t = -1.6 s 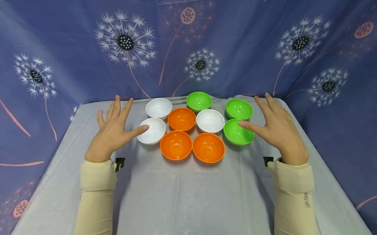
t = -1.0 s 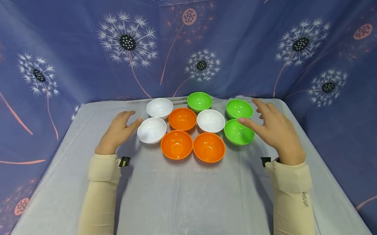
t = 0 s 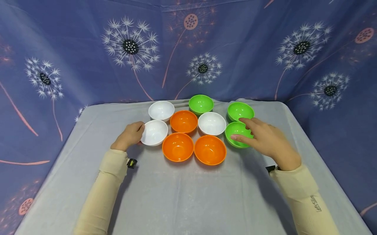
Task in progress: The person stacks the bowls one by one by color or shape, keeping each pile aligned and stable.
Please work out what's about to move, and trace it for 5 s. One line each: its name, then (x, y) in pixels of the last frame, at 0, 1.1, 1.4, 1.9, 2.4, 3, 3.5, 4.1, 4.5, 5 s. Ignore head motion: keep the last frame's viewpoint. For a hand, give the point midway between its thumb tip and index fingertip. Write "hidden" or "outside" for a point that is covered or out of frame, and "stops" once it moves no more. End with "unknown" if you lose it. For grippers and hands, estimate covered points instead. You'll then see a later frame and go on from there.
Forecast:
white plastic bowl: (154, 133) (169, 132) (183, 138) (191, 143) (194, 153) (196, 168) (196, 179) (196, 186) stops
left hand: (148, 127) (159, 125) (172, 130) (183, 130) (190, 142) (194, 173) (193, 183) (193, 190) stops
right hand: (240, 129) (217, 138) (206, 134) (204, 135) (208, 143) (205, 173) (205, 183) (206, 188) stops

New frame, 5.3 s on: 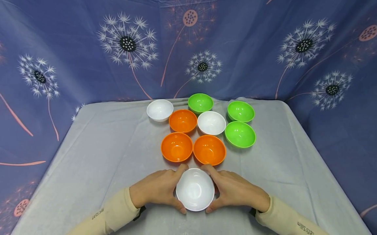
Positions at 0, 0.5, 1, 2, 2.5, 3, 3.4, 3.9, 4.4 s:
left hand: (190, 194) (190, 196) (190, 197) (191, 192) (174, 143) (155, 113) (150, 109) stops
right hand: (205, 192) (205, 193) (204, 183) stops

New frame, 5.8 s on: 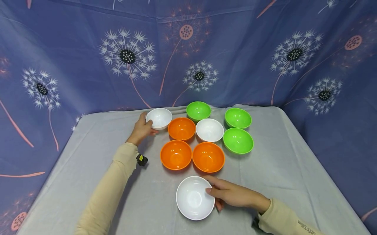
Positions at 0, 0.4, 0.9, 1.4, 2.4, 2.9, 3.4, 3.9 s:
white plastic bowl: (158, 119) (159, 119) (159, 119) (157, 120) (155, 121) (153, 120) stops
left hand: (152, 116) (153, 116) (152, 116) (150, 117) (147, 117) (146, 117) (143, 117) (142, 116)

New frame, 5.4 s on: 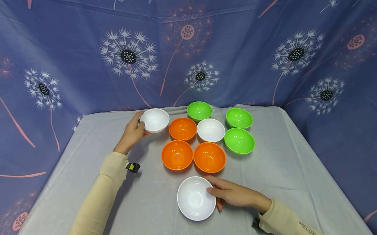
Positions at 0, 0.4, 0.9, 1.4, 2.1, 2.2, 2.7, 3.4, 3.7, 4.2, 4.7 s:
white plastic bowl: (154, 121) (156, 121) (157, 121) (159, 120) (159, 121) (159, 122) (160, 121) (163, 123) (164, 123) stops
left hand: (146, 116) (147, 115) (148, 115) (149, 115) (150, 115) (150, 115) (151, 115) (154, 116) (155, 117) stops

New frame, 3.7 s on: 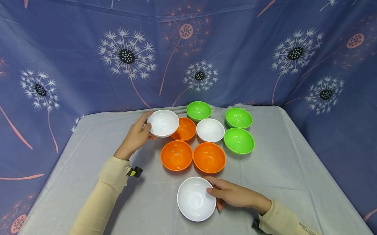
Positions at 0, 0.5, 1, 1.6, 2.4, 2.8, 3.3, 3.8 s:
white plastic bowl: (163, 123) (164, 124) (165, 125) (167, 127) (170, 131) (171, 132) (172, 134) (173, 136)
left hand: (154, 117) (155, 117) (156, 117) (157, 119) (162, 123) (162, 125) (163, 126) (164, 127)

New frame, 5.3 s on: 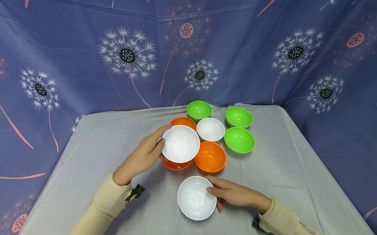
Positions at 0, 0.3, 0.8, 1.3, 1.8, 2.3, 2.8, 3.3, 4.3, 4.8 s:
white plastic bowl: (180, 144) (183, 147) (185, 153) (188, 160) (191, 170) (192, 177) (195, 186) (196, 191) (196, 196) (196, 198)
left hand: (171, 133) (174, 136) (176, 141) (181, 147) (185, 156) (187, 162) (191, 169) (194, 174) (194, 178) (195, 179)

